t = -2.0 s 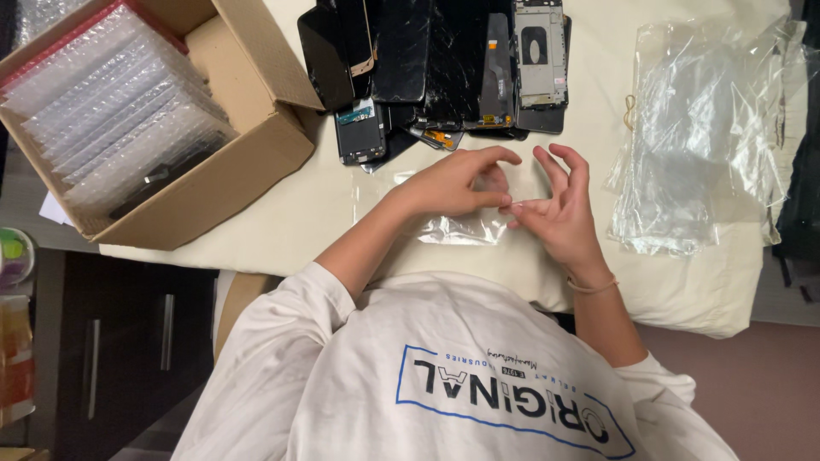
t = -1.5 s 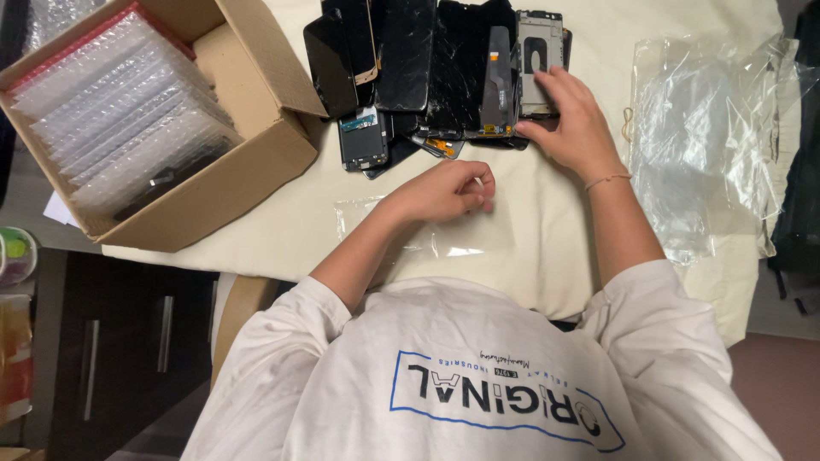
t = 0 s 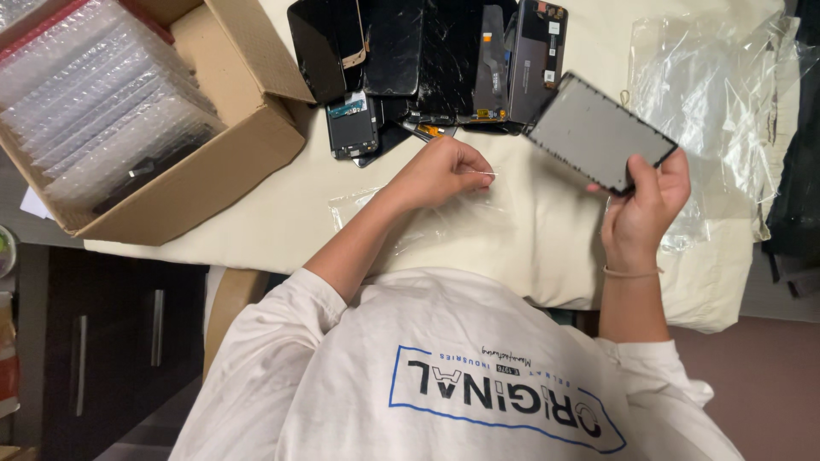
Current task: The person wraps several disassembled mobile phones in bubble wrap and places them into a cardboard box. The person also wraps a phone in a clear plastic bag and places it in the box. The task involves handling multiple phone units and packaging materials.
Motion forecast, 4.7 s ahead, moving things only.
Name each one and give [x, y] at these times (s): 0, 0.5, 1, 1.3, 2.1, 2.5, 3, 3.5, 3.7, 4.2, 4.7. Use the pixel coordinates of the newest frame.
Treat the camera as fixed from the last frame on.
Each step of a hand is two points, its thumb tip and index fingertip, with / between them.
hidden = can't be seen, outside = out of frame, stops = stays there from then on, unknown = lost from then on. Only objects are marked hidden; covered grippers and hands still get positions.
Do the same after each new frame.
grey phone screen panel with black frame: [600, 133] [580, 184] [561, 196] [560, 201] [507, 207] [486, 211] [543, 190] [507, 197] [500, 200] [500, 198] [488, 195]
clear plastic bag: [423, 215] [427, 221] [425, 220] [427, 221] [427, 214] [434, 213] [490, 187] [457, 187] [458, 190] [467, 189] [467, 185]
left hand: [490, 181]/[491, 183] [497, 189]/[502, 186] [497, 173]/[506, 171] [498, 174]/[507, 172] [510, 194]/[522, 179] [512, 195]/[524, 180] [391, 199]/[389, 191] [376, 141]/[479, 161] [380, 142]/[481, 159] [383, 143]/[481, 151] [389, 144]/[487, 152]
right hand: [631, 159]/[645, 165] [613, 195]/[640, 216] [599, 198]/[611, 186] [597, 203]/[606, 189] [539, 202]/[542, 181] [528, 206]/[520, 180] [584, 199]/[583, 188] [551, 205]/[550, 190] [533, 205]/[539, 178] [526, 210]/[523, 197] [519, 198]/[538, 195]

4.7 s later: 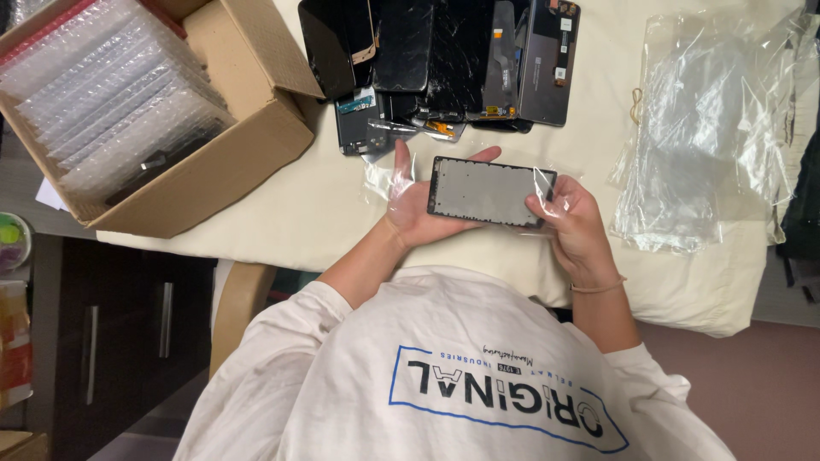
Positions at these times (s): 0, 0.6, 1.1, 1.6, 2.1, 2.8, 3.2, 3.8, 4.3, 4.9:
grey phone screen panel with black frame: [492, 192] [505, 177] [494, 173] [487, 172] [476, 168] [463, 160] [466, 162] [464, 156] [500, 191] [497, 176]
clear plastic bag: [471, 182] [489, 157] [484, 158] [483, 163] [480, 159] [478, 160] [474, 157] [482, 159] [530, 170] [528, 152]
left hand: [395, 140]/[492, 149] [355, 144]/[468, 126] [484, 177]/[475, 181] [479, 187]/[481, 176] [482, 183]/[477, 189] [478, 178]/[475, 184] [487, 187]/[485, 193] [456, 176]/[419, 206] [451, 202]/[452, 176] [478, 160]/[487, 155]
right hand: [524, 196]/[543, 194] [548, 203]/[554, 194] [539, 207]/[548, 197] [529, 201]/[542, 194] [524, 200]/[533, 189] [516, 196]/[524, 185] [514, 196]/[522, 186] [556, 181]/[560, 173] [596, 148]/[597, 133] [535, 170]/[534, 151]

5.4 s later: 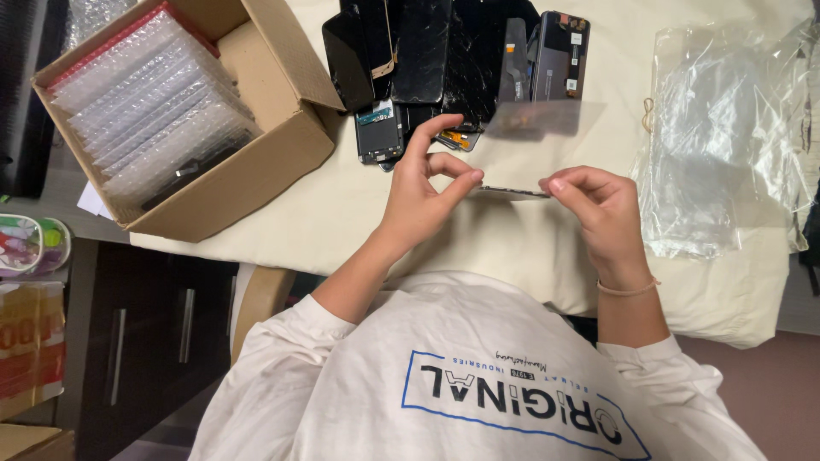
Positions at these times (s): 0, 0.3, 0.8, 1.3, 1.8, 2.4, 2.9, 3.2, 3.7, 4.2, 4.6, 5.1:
grey phone screen panel with black frame: [512, 192] [513, 193] [508, 186] [466, 181] [189, 161] [179, 170] [190, 174] [183, 170] [195, 175] stops
clear plastic bag: [532, 154] [518, 145] [508, 186] [467, 181] [188, 157] [178, 168] [190, 172] [183, 168] [196, 172] stops
clear plastic bag: hidden hidden hidden hidden hidden hidden hidden hidden hidden [704, 153] [723, 149] [566, 147]
left hand: [478, 175]/[459, 117] [518, 216]/[520, 159] [500, 193]/[498, 187] [422, 191]/[429, 161] [136, 214]/[141, 190] [134, 198]/[145, 190] [133, 197]/[152, 198] [145, 195]/[156, 189] [400, 204]/[401, 198] [519, 242]/[524, 238] [520, 225]/[526, 219] [468, 147]/[484, 134]
right hand: [551, 183]/[551, 188] [542, 183]/[543, 189] [520, 199]/[520, 181] [514, 181]/[516, 171] [232, 116]/[248, 122] [206, 151]/[220, 147] [226, 143]/[226, 149] [211, 152]/[224, 149] [402, 199]/[398, 198] [666, 180]/[708, 148] [699, 158]/[700, 153] [650, 188]/[638, 182]

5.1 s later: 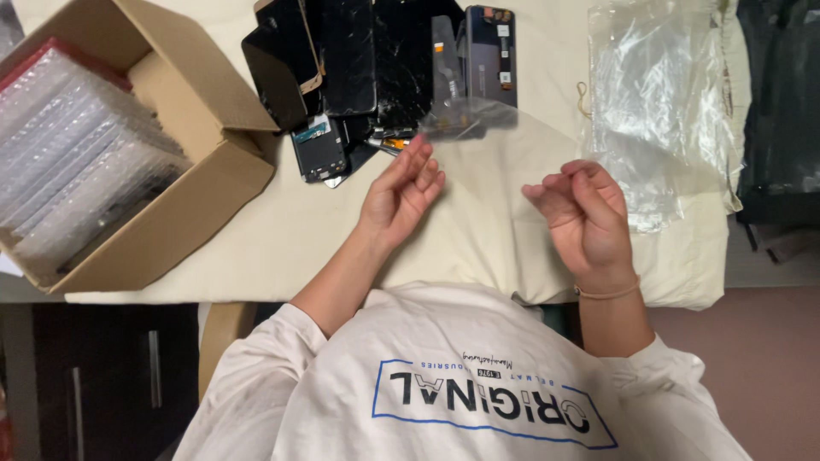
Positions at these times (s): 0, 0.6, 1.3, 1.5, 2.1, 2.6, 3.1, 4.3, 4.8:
clear plastic bag: [500, 143] [440, 149] [428, 175] [427, 179] [417, 195] [409, 224] stops
black phone screen with dark grey back: [492, 64] [492, 64] [492, 64] [492, 64] [492, 64] [494, 65] [493, 64] [484, 184] [595, 208]
left hand: [406, 154]/[421, 138] [363, 138]/[373, 123] [346, 177]/[367, 165] [361, 169]/[366, 186] [382, 199]/[392, 201] [333, 242]/[339, 232] [319, 235]/[291, 211] [438, 174]/[437, 147] [477, 201]/[474, 200]
right hand: [582, 176]/[570, 171] [521, 196]/[526, 184] [521, 192]/[519, 188] [518, 195]/[516, 189] [404, 152]/[403, 147] [484, 109]/[520, 106] [467, 101]/[520, 100] [526, 182]/[529, 166] [633, 221]/[637, 203]

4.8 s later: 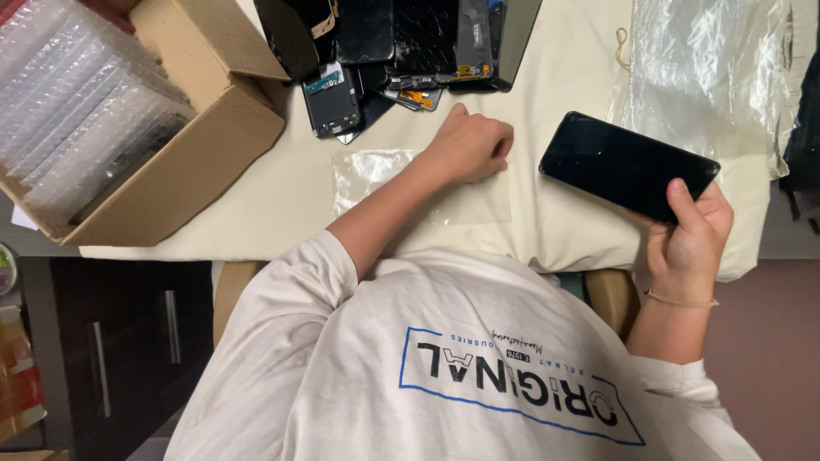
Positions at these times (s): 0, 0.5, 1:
clear plastic bag: [423, 190] [431, 207] [440, 208]
black phone screen with dark grey back: [628, 168] [596, 158] [584, 166]
left hand: [499, 160]/[495, 159] [495, 171]/[505, 159] [502, 155]/[480, 174]
right hand: [671, 181]/[677, 162] [638, 165]/[648, 147] [627, 172]/[633, 153]

